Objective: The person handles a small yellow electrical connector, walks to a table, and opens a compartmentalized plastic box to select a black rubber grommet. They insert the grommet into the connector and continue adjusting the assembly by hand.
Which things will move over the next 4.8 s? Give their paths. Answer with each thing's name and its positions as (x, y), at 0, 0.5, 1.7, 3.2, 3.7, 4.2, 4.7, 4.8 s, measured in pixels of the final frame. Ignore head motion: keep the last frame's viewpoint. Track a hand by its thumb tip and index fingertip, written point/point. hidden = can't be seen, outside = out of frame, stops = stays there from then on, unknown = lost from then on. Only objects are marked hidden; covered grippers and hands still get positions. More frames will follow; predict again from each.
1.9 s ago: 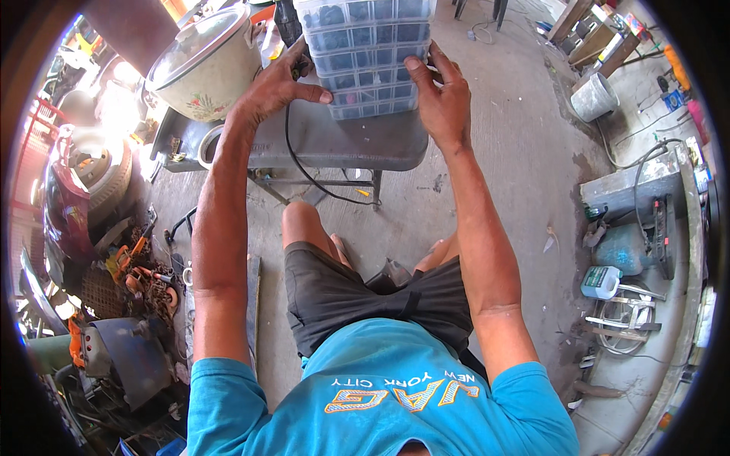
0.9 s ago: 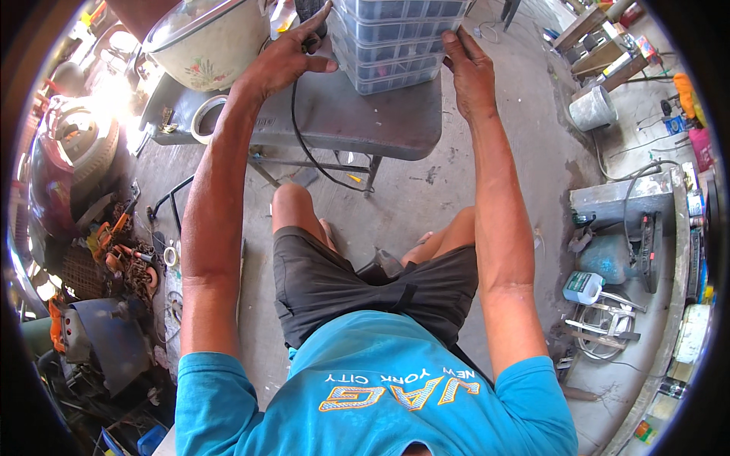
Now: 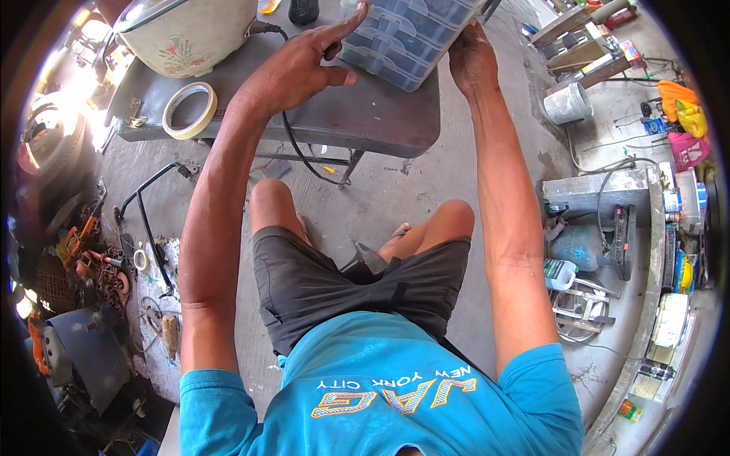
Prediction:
clear compartment box (lower trays): (399, 46) (394, 43) (402, 34) (399, 39) (385, 41) (393, 37) stops
clear box top section with lid: (443, 7) (438, 2) outside outside hidden hidden hidden hidden
left hand: (349, 78)/(359, 6) (333, 69)/(324, 7) (360, 89)/(369, 35) (349, 63)/(330, 29) (342, 60)/(330, 32) (347, 52)/(332, 21) stops
right hand: (466, 20)/(455, 4) (475, 25)/(476, 18) (463, 27)/(451, 17) (430, 68)/(443, 40) (422, 64)/(441, 41) (434, 60)/(451, 37) stops

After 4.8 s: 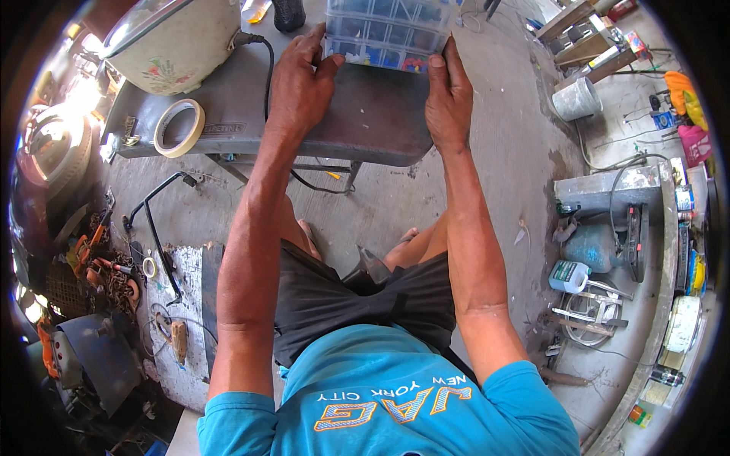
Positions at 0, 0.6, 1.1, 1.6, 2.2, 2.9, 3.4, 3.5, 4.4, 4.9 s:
clear compartment box (lower trays): (386, 36) (388, 39) (386, 40) (386, 43) (382, 46) (382, 39) (378, 33) (377, 33) (373, 29) (373, 25)
left hand: (340, 57)/(320, 26) (341, 61)/(330, 29) (344, 64)/(330, 39) (338, 64)/(324, 39) (338, 65)/(320, 44) (346, 61)/(325, 34) (363, 71)/(356, 38) (367, 75)/(364, 41) (378, 93)/(385, 43) (379, 97)/(387, 44)
right hand: (431, 57)/(446, 34) (437, 56)/(446, 37) (435, 58)/(444, 44) (428, 59)/(440, 46) (425, 61)/(432, 45) (423, 66)/(448, 46) (421, 65)/(448, 35) (420, 65)/(444, 36) (410, 68)/(432, 34) (404, 67)/(429, 35)

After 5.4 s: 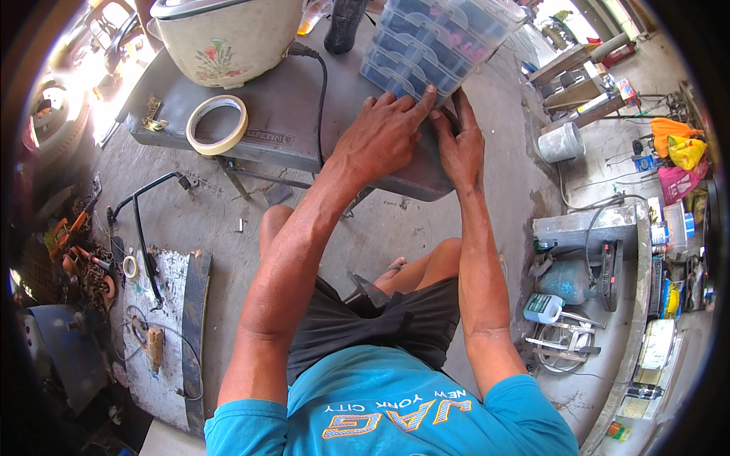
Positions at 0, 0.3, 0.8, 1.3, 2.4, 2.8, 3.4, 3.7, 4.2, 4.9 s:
clear box top section with lid: (451, 17) (450, 16) (451, 16) (450, 18) (441, 2) (435, 0) outside outside outside outside
left hand: (412, 135)/(429, 88) (409, 130)/(430, 91) (411, 134)/(435, 92) (406, 134)/(436, 93) (420, 24)/(362, 32) (397, 21)/(365, 26) (391, 23)/(383, 32) (387, 22)/(384, 27) (391, 24)/(382, 28) (408, 37)/(367, 29)
right hand: (434, 112)/(457, 86) (435, 112)/(456, 87) (437, 112)/(457, 89) (437, 111)/(455, 91) (428, 111)/(441, 95) (426, 109)/(438, 94) (425, 109)/(437, 92) (421, 108)/(438, 92) (423, 107)/(437, 94) (422, 43)/(430, 35)

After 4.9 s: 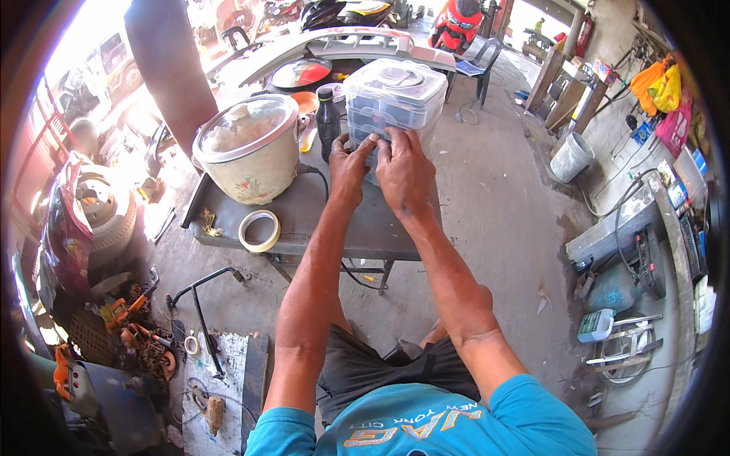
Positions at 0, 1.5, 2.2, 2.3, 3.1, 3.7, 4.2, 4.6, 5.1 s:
clear compartment box (lower trays): (388, 150) (387, 154) (392, 157) (392, 157) (385, 170) (362, 168) stops
clear box top section with lid: (396, 93) (399, 98) (396, 92) (396, 92) (392, 102) (368, 104) stops
left hand: (377, 137)/(351, 135) (367, 144)/(368, 135) (366, 147)/(362, 140) (364, 145)/(362, 136) (337, 138)/(340, 133) (321, 135)/(312, 135) (317, 136)/(312, 134) (316, 135)/(316, 133) (331, 144)/(322, 134)
right hand: (384, 142)/(389, 132) (392, 151)/(393, 140) (448, 141)/(448, 137) (447, 131)/(447, 125) (422, 148)/(437, 132) (396, 184)/(406, 156) (409, 144)/(410, 127) (412, 153)/(412, 138) (411, 128)/(416, 109)

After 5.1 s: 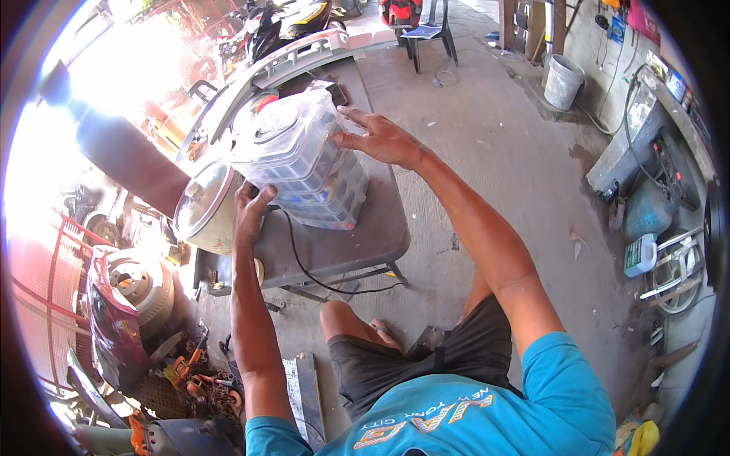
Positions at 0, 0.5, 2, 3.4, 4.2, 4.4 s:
clear compartment box (lower trays): (323, 192) (325, 192) (325, 192) (332, 187) (338, 201) (338, 201)
clear box top section with lid: (287, 137) (279, 133) (346, 118) (321, 121) stops
left hand: (271, 186)/(271, 174) (267, 177)/(267, 169) (301, 150)/(308, 142) (284, 188)/(282, 210) (362, 280)/(357, 280) (371, 307)/(367, 301)
right hand: (334, 139)/(342, 112) (321, 129)/(324, 105) (376, 122)/(378, 112) (348, 169)/(365, 116) (333, 158)/(321, 155) (337, 159)/(322, 166)

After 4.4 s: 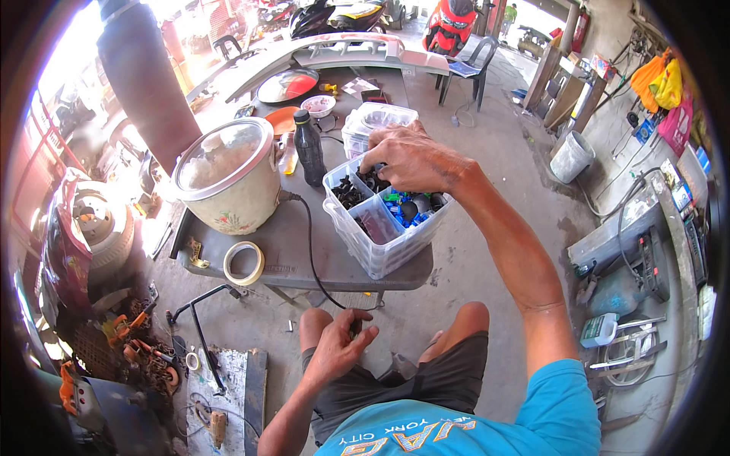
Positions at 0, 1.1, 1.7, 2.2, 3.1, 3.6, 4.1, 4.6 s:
small yellow connector: hidden (371, 346) (371, 355) (372, 351) (350, 317) (343, 319) (344, 325) (347, 326)
left hand: (375, 329)/(367, 321) (372, 352)/(378, 333) (372, 364)/(371, 346) (375, 360)/(372, 345) (355, 328)/(349, 313) (350, 332)/(338, 313) (350, 338)/(338, 317) (351, 336)/(346, 320)
right hand: (392, 171)/(371, 172) (391, 174)/(382, 168) (385, 168)/(372, 163) (378, 161)/(371, 160) (373, 171)/(370, 171) (345, 194)/(341, 192) (356, 171)/(349, 172) (376, 170)/(374, 167)

